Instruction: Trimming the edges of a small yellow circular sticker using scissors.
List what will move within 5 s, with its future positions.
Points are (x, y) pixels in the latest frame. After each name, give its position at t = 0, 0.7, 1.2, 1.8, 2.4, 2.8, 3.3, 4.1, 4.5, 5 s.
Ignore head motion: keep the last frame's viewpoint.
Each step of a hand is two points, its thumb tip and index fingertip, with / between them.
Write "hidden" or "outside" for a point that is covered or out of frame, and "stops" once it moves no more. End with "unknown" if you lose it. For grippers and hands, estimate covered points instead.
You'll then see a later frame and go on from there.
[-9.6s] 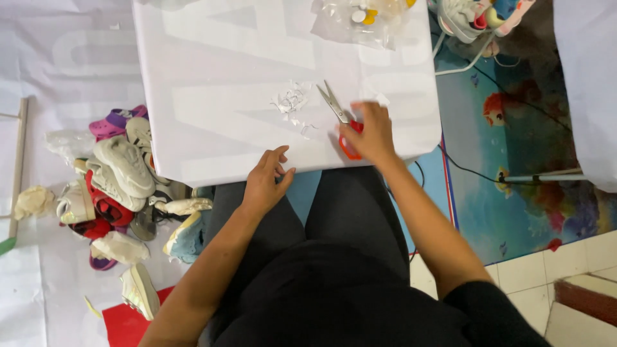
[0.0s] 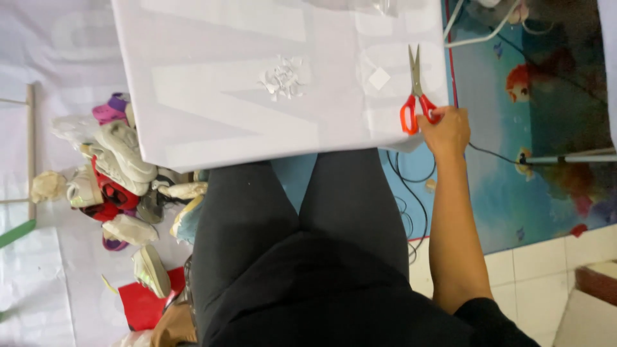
red-handled scissors: (417, 94) (416, 121) (365, 161) (353, 129) (359, 127) (363, 127) (361, 124) (336, 111) (360, 90) (360, 88)
yellow round sticker on white square backing: (379, 79) (379, 79) (331, 109) (284, 189) stops
left hand: (49, 175)/(53, 160) (348, 122)/(356, 105) (326, 132)/(346, 116) (283, 120)/(288, 120) (283, 118)/(284, 117) (277, 112)/(286, 126) (276, 123)/(286, 129) (273, 131)/(285, 131) stops
right hand: (418, 121)/(434, 118) (423, 141)/(415, 149) (351, 193)/(349, 180) (318, 152)/(324, 150) (323, 147)/(328, 144) (326, 143)/(331, 141) (321, 133)/(326, 135) (342, 132)/(357, 129) (362, 123)/(383, 110) (369, 128)/(382, 113)

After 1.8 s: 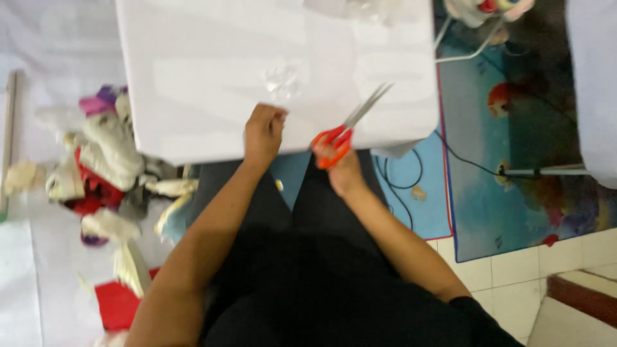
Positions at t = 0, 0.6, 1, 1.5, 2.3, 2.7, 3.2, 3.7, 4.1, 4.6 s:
red-handled scissors: (347, 128) (353, 127) (356, 127) (355, 124) (330, 111) (354, 92) stops
left hand: (279, 115)/(285, 115) (281, 112)/(281, 111) (275, 105)/(282, 120) (274, 116)/(283, 123) (269, 125)/(281, 125) (273, 125)/(283, 124) (274, 125)/(284, 125) (277, 124)/(284, 125) (277, 125)/(286, 125) (282, 133)/(291, 134)
right hand: (314, 147)/(320, 145) (318, 142)/(323, 140) (322, 139)/(326, 137) (317, 129)/(322, 131) (337, 130)/(351, 127) (357, 122)/(377, 111) (363, 127)/(376, 114) (361, 130)/(377, 114) (367, 130)/(380, 116) (371, 129)/(378, 119)

